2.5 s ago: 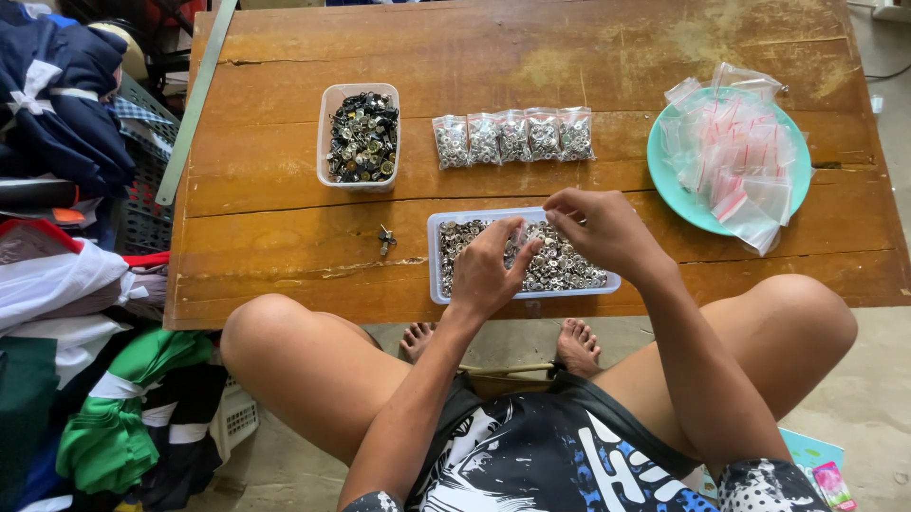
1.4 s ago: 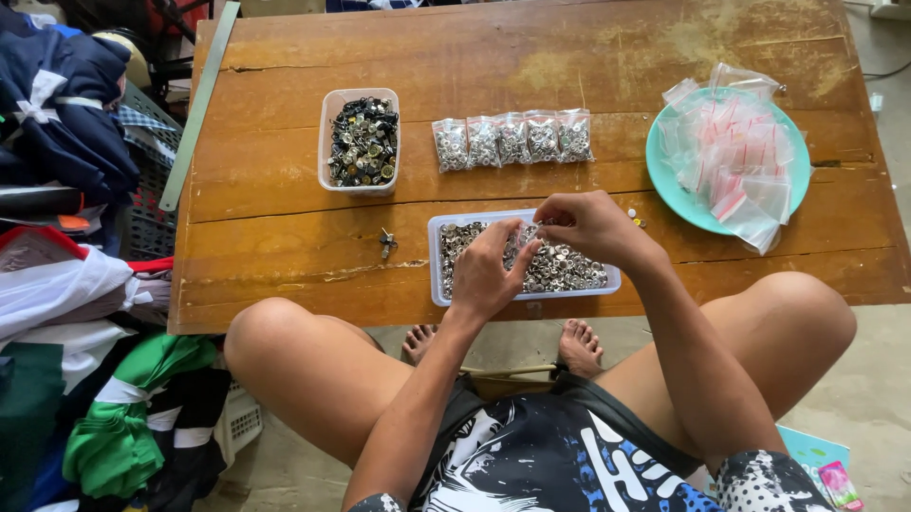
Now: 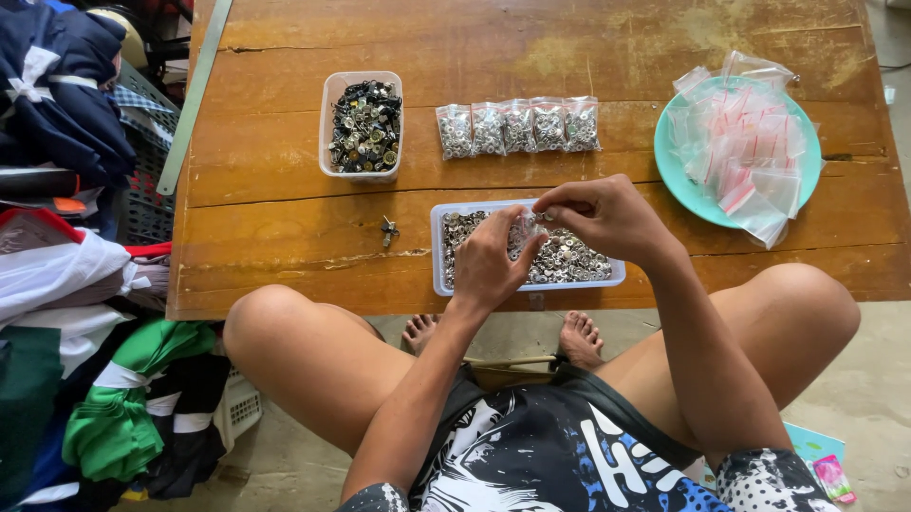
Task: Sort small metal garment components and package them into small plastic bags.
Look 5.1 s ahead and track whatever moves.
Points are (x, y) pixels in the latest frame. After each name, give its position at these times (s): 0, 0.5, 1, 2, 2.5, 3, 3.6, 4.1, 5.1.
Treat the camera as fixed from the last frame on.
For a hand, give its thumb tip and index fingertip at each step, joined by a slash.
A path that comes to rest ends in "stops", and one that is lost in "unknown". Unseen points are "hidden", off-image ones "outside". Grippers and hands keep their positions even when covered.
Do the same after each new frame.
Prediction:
small zip bag of dark silver metal parts: (527, 228) (525, 227) (516, 222) (527, 221) (526, 223) (531, 230) (551, 154) (467, 162) (451, 163)
left hand: (546, 235)/(527, 211) (548, 238)/(526, 206) (534, 232)/(524, 197) (547, 238)/(539, 211) (551, 240)/(538, 217) (551, 242)/(540, 228) (515, 213)/(509, 197) (503, 223)/(506, 218) (505, 226)/(508, 221)
right hand: (554, 213)/(538, 205) (544, 213)/(537, 198) (532, 223)/(522, 218) (547, 218)/(528, 207) (546, 225)/(538, 214) (549, 224)/(540, 217) (568, 134)/(576, 133) (463, 144)/(462, 153) (455, 135)/(449, 125)

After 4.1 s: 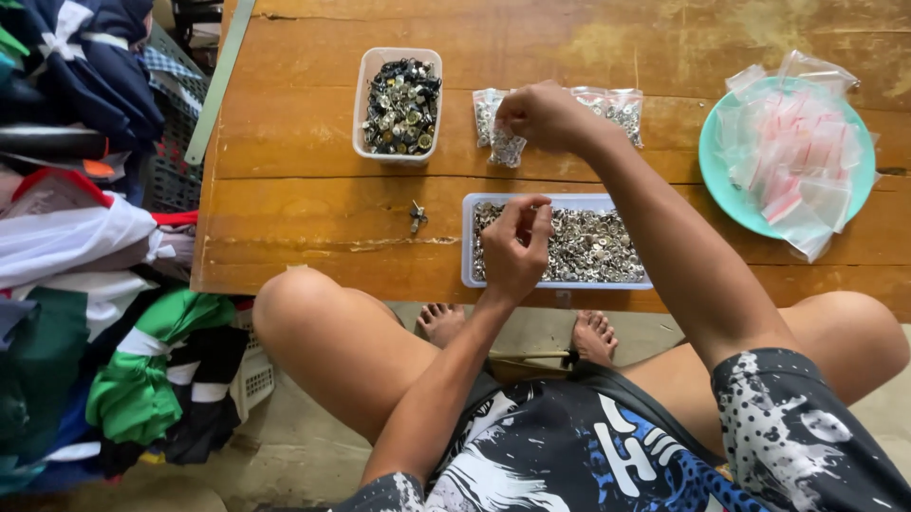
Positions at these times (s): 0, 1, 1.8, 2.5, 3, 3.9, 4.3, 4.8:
small zip bag of dark silver metal parts: (508, 145) (490, 145) (600, 144) (642, 136) stops
small zip bag of bright silver metal parts: (485, 117) (485, 117) (485, 117) (485, 117) (485, 117) (498, 126) (497, 127) (518, 114)
left hand: (546, 211)/(549, 206) (549, 215)/(552, 210) (557, 220)/(563, 217) (571, 224)/(574, 221) (484, 108)/(490, 98) (501, 103)/(501, 95) (499, 101)/(500, 98) (523, 95)/(527, 92)
right hand: (504, 126)/(501, 135) (495, 116)/(489, 105) (612, 131)/(609, 124) (652, 110)/(643, 97) (592, 109)/(582, 86) (566, 224)/(555, 215) (561, 227)/(548, 218) (571, 227)/(560, 217)

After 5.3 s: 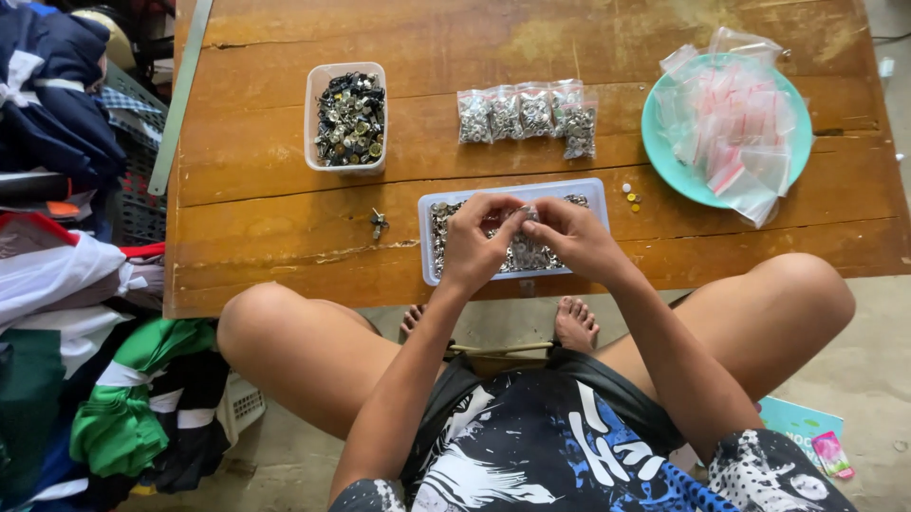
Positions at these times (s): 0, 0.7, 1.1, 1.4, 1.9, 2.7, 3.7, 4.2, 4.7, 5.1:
small zip bag of bright silver metal parts: (524, 239) (509, 230) (513, 232) (523, 238) (528, 245) (523, 245) (527, 245) (434, 135) (444, 126) (449, 128)
left hand: (526, 214)/(522, 201) (520, 234)/(505, 201) (517, 227)/(506, 201) (517, 226)/(505, 200) (518, 221)/(512, 207) (520, 225)/(516, 223) (521, 222)/(521, 212) (428, 114)/(427, 115) (431, 105)/(435, 105) (443, 112)/(439, 108)
right hand: (525, 223)/(517, 211) (522, 219)/(527, 230) (522, 220)/(532, 231) (526, 223)/(538, 230) (528, 213)/(529, 229) (528, 222)/(524, 222) (533, 210)/(529, 215) (518, 235)/(508, 225) (506, 246)/(496, 236) (506, 245)/(497, 236)

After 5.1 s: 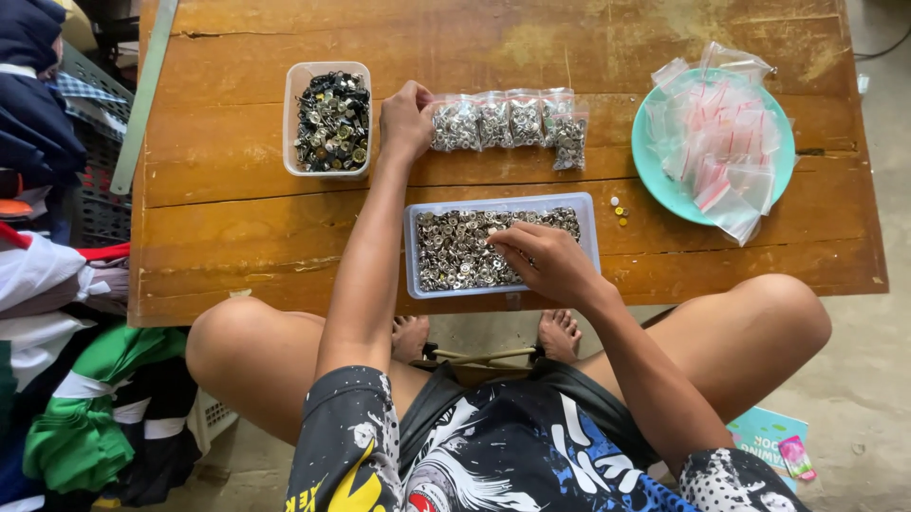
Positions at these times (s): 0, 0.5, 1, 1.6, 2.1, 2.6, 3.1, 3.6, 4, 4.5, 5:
small zip bag of bright silver metal parts: (441, 124) (443, 125) (433, 144) stops
empty clear zip bag: hidden hidden hidden hidden hidden (737, 197) (737, 191) (745, 181) (541, 271) (516, 256) (513, 211)
left hand: (435, 107)/(431, 102) (437, 109)/(433, 90) (386, 127)/(387, 125) (474, 235)/(472, 238) (491, 245)/(488, 239) (482, 243)/(474, 243) (484, 242)/(477, 245) (485, 243)/(474, 247) (514, 261)/(520, 234) (502, 252)/(508, 248) (514, 231)/(507, 233)
right hand: (500, 249)/(491, 239) (501, 249)/(492, 239) (507, 244)/(494, 242) (667, 160)/(668, 155) (708, 210)/(723, 191) (698, 213)/(720, 193) (704, 209)/(715, 205) (748, 192)/(748, 195) (554, 258)/(539, 247) (522, 242)/(517, 221) (500, 247)/(506, 234)

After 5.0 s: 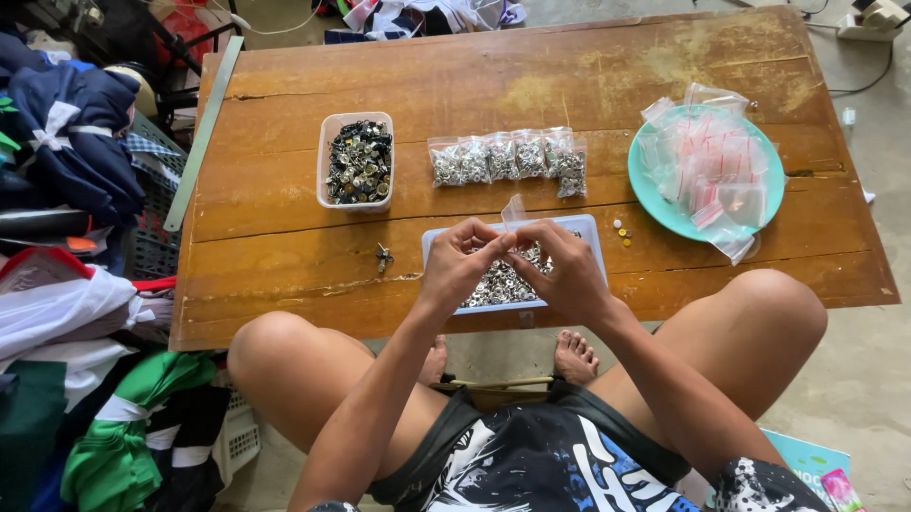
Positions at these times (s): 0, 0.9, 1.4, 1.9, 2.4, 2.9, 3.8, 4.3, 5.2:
empty clear zip bag: (515, 220) (515, 242) (531, 226) (510, 219) (511, 220) (518, 231) (522, 251) (514, 259) (499, 241)
left hand: (517, 238)/(510, 241) (520, 251)/(512, 255) (507, 253)/(496, 259) (503, 254)/(496, 263) (527, 243)/(506, 252) (499, 210)/(502, 218) (535, 265)/(531, 221) (531, 276)/(528, 232) (502, 258)/(501, 216)
right hand: (505, 252)/(509, 240) (522, 262)/(521, 261) (516, 254)/(528, 260) (524, 250)/(536, 250) (515, 244)/(512, 241) (531, 238)/(536, 244) (527, 252)/(532, 251) (529, 257)/(534, 261) (526, 244)/(522, 235)

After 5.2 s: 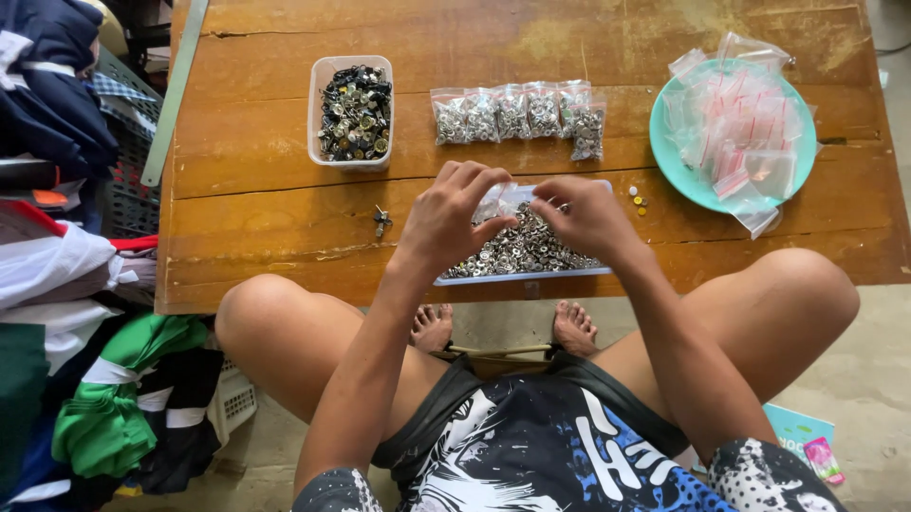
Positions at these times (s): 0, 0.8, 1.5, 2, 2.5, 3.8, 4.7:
empty clear zip bag: (505, 203) (510, 213) (513, 209) (512, 204) (507, 207) (501, 204) (537, 171)
left hand: (508, 223)/(509, 176) (518, 230)/(516, 188) (517, 228)/(514, 193) (514, 225)/(509, 190) (518, 222)/(509, 192) (533, 209)/(518, 188) (514, 190)/(504, 168)
right hand: (534, 207)/(531, 197) (537, 214)/(530, 199) (526, 211)/(525, 195) (536, 206)/(517, 182) (533, 206)/(518, 185) (522, 214)/(515, 208) (552, 182)/(552, 180)

